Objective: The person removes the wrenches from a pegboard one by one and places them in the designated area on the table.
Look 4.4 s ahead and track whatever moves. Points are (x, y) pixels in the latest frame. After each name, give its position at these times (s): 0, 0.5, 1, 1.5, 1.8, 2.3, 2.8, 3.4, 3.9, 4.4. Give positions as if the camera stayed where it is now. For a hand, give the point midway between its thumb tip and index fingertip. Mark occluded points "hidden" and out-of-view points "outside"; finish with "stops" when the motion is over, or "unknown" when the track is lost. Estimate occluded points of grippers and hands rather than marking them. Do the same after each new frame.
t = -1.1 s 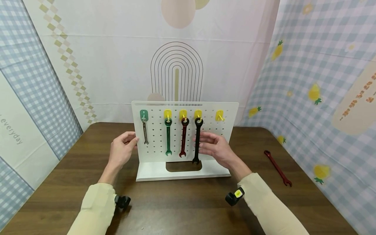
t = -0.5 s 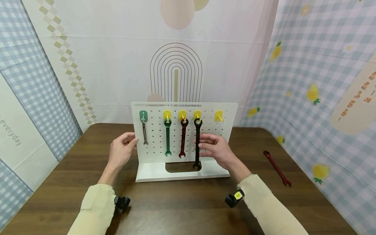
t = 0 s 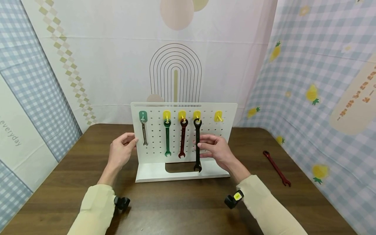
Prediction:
black combination wrench: (198, 144) (199, 146) (199, 145) (199, 145) (200, 145) (201, 145) (206, 147) (209, 151) (212, 154) (215, 157)
right hand: (198, 142) (199, 142) (200, 142) (200, 141) (201, 141) (203, 141) (207, 143) (208, 147) (212, 149) (215, 152)

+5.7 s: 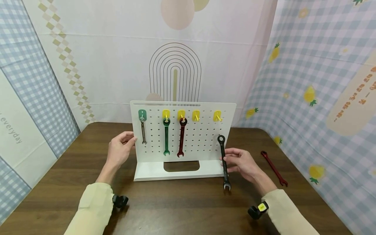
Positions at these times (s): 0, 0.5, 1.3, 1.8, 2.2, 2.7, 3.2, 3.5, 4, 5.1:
black combination wrench: (224, 163) (227, 165) (232, 166) (236, 166) (239, 168) (242, 169) (244, 171) (246, 171) (249, 172) (256, 173)
right hand: (224, 156) (227, 157) (231, 157) (234, 158) (237, 159) (241, 161) (242, 161) (243, 161) (246, 162) (253, 164)

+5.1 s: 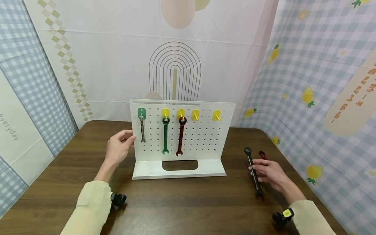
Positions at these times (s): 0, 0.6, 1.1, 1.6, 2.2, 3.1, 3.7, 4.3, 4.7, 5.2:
black combination wrench: (254, 173) (256, 173) (259, 173) (264, 174) stops
right hand: (251, 164) (253, 165) (256, 165) (260, 166) (264, 165) (264, 163) (264, 163) (265, 163) (268, 162) (260, 152)

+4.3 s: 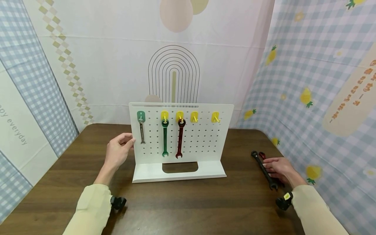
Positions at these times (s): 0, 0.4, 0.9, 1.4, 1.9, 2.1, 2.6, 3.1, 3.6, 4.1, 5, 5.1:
right hand: (265, 164) (268, 163) (260, 153) (246, 149) (239, 149) (237, 149) (231, 149) (226, 148) (221, 147) (218, 146) (212, 145) (210, 145)

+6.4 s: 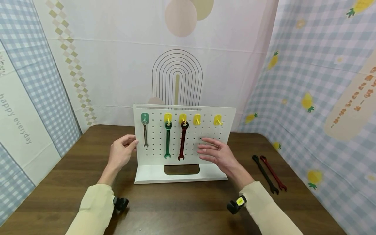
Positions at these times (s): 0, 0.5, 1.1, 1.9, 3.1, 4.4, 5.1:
right hand: (203, 143) (201, 142) (196, 141) (193, 139) (186, 139) (182, 143) (183, 142)

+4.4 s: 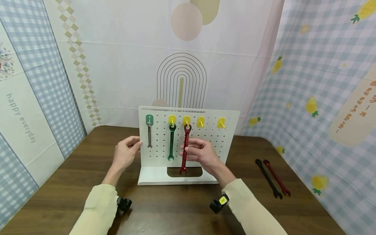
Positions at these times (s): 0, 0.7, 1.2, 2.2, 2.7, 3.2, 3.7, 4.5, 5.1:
red combination wrench: (186, 149) (186, 148) (189, 149) (201, 159) (204, 162) (208, 163) (211, 164) (214, 165) (217, 166)
right hand: (185, 145) (186, 144) (189, 146) (201, 153) (205, 156) (208, 157) (211, 158) (214, 159) (217, 159)

